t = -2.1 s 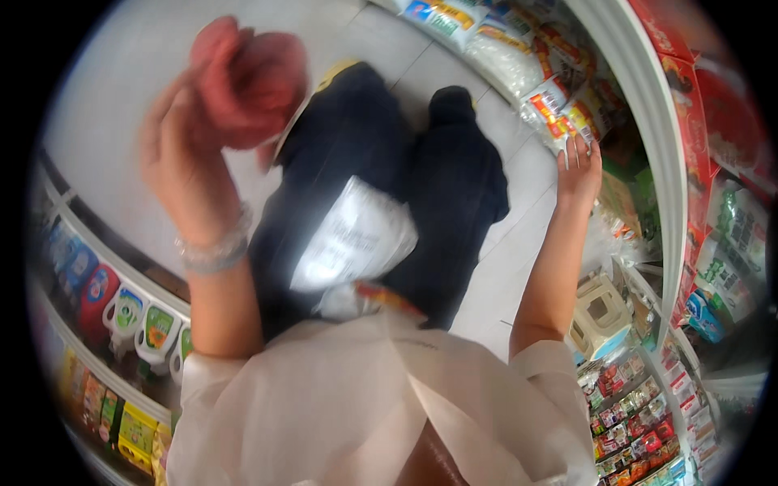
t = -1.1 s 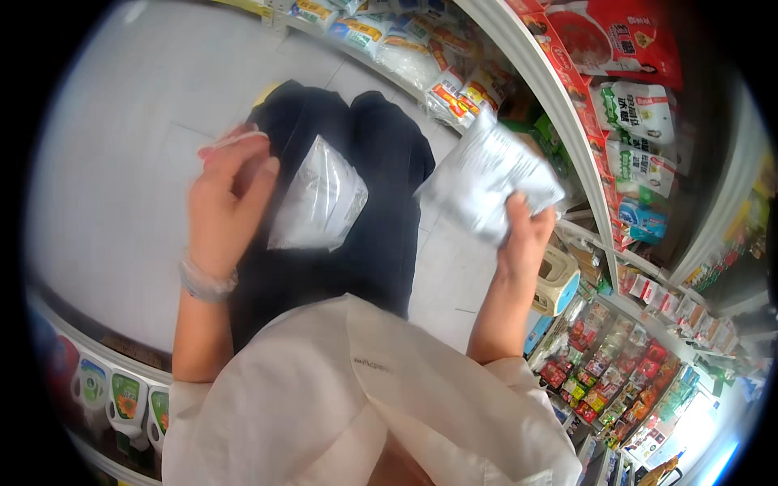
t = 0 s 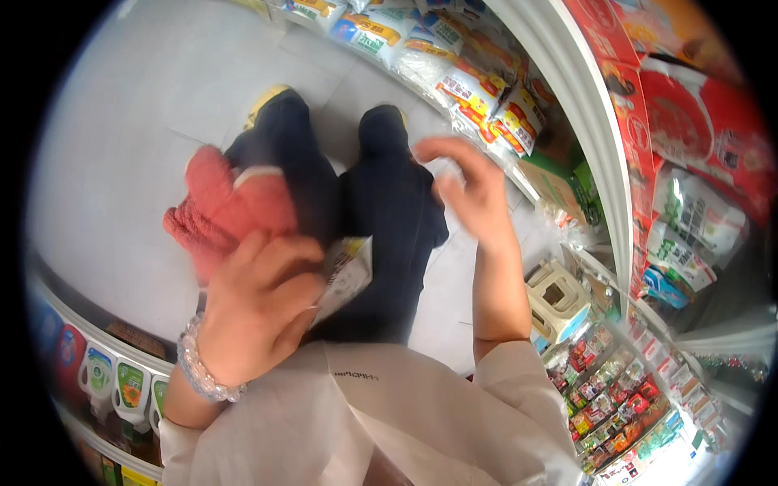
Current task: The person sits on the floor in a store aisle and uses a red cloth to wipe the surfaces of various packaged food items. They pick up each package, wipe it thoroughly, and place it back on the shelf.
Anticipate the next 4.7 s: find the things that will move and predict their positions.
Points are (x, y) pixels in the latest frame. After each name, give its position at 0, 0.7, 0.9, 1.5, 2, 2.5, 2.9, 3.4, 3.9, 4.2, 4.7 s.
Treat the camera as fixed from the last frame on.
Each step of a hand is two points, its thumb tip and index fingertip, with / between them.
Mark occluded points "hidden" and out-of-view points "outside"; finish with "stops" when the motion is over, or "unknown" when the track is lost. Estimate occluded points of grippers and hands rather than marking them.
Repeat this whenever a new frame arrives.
red cloth: (231, 213) (208, 182) (213, 163) (229, 161) (527, 294) (502, 278) (531, 289) (534, 289) (521, 280) (517, 328) (473, 373)
white packet with red and yellow label: (344, 277) (500, 99) (541, 109) (513, 106) hidden hidden hidden hidden hidden hidden hidden
green soy sauce pouch: hidden hidden hidden hidden hidden hidden hidden hidden (488, 177) (424, 301) (393, 322)
green soy sauce pouch: hidden hidden hidden hidden hidden hidden hidden hidden (489, 177) (468, 262) (444, 291)
left hand: (306, 300)/(308, 289) (367, 123)/(359, 95) (372, 123)/(370, 96) (377, 115)/(388, 95) (509, 368)/(545, 356) (564, 210)/(556, 194) (570, 138)/(563, 125) (572, 126)/(566, 117) (483, 187)/(484, 163) (429, 314)/(449, 256) (375, 317)/(367, 307)
right hand: (432, 182)/(427, 144) (531, 110)/(524, 106) (546, 125)/(552, 125) (498, 108)/(504, 95) (465, 309)/(478, 267) (533, 273)/(526, 257) (541, 289)/(538, 276) (542, 287)/(542, 275) (541, 286)/(542, 267) (538, 346)/(543, 321) (496, 384)/(498, 358)

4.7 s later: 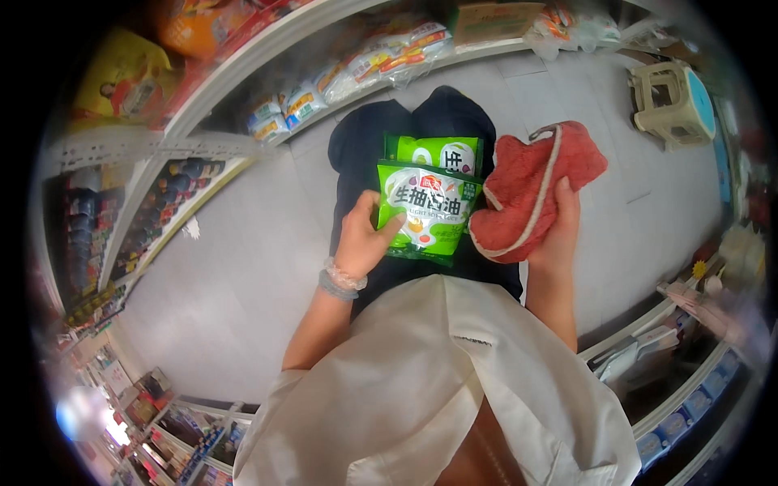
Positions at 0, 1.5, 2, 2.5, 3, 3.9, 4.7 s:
red cloth: (532, 188) (419, 105) (430, 143) (435, 153) (343, 231) (424, 260) (459, 247)
green soy sauce pouch: (425, 209) (397, 211) (373, 229) (358, 231) (334, 162) (361, 195) (412, 159)
left hand: (400, 214)/(390, 212) (325, 219)/(365, 168) (326, 264)/(335, 249) (313, 231)/(286, 194) (320, 189)/(360, 153) (315, 173)/(354, 150) (326, 240)/(401, 157)
right hand: (566, 177)/(549, 154) (493, 132)/(472, 109) (418, 207)/(420, 152) (424, 199)/(429, 169) (361, 274)/(349, 239) (410, 195)/(400, 160) (469, 184)/(466, 151)

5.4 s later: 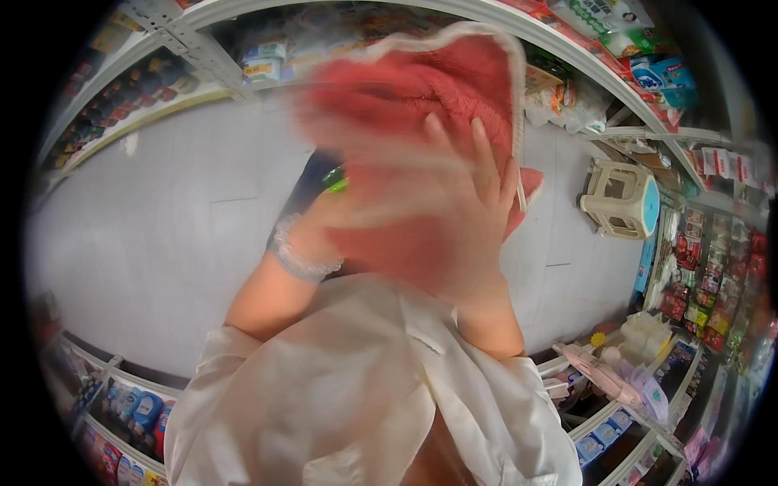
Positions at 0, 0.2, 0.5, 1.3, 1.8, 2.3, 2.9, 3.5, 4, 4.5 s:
red cloth: (407, 140) (422, 153) (517, 192) (511, 200) (509, 201) (511, 203) (508, 198) (530, 193) (511, 124) (517, 84)
green soy sauce pouch: (337, 181) (401, 226) (400, 184) (402, 190) (402, 190) (403, 189) (403, 186) (400, 164) (389, 157) (390, 156)
left hand: (372, 177)/(398, 143) (339, 161)/(385, 132) (338, 146)/(382, 137) unknown
right hand: (414, 243)/(446, 172) (486, 192)/(484, 137) (567, 182)/(533, 146) (468, 219)/(483, 174) (471, 215)/(482, 172) (472, 214)/(486, 171) (471, 205)/(484, 170) (563, 186)/(545, 180) (533, 100)/(533, 90) (549, 54)/(531, 53)

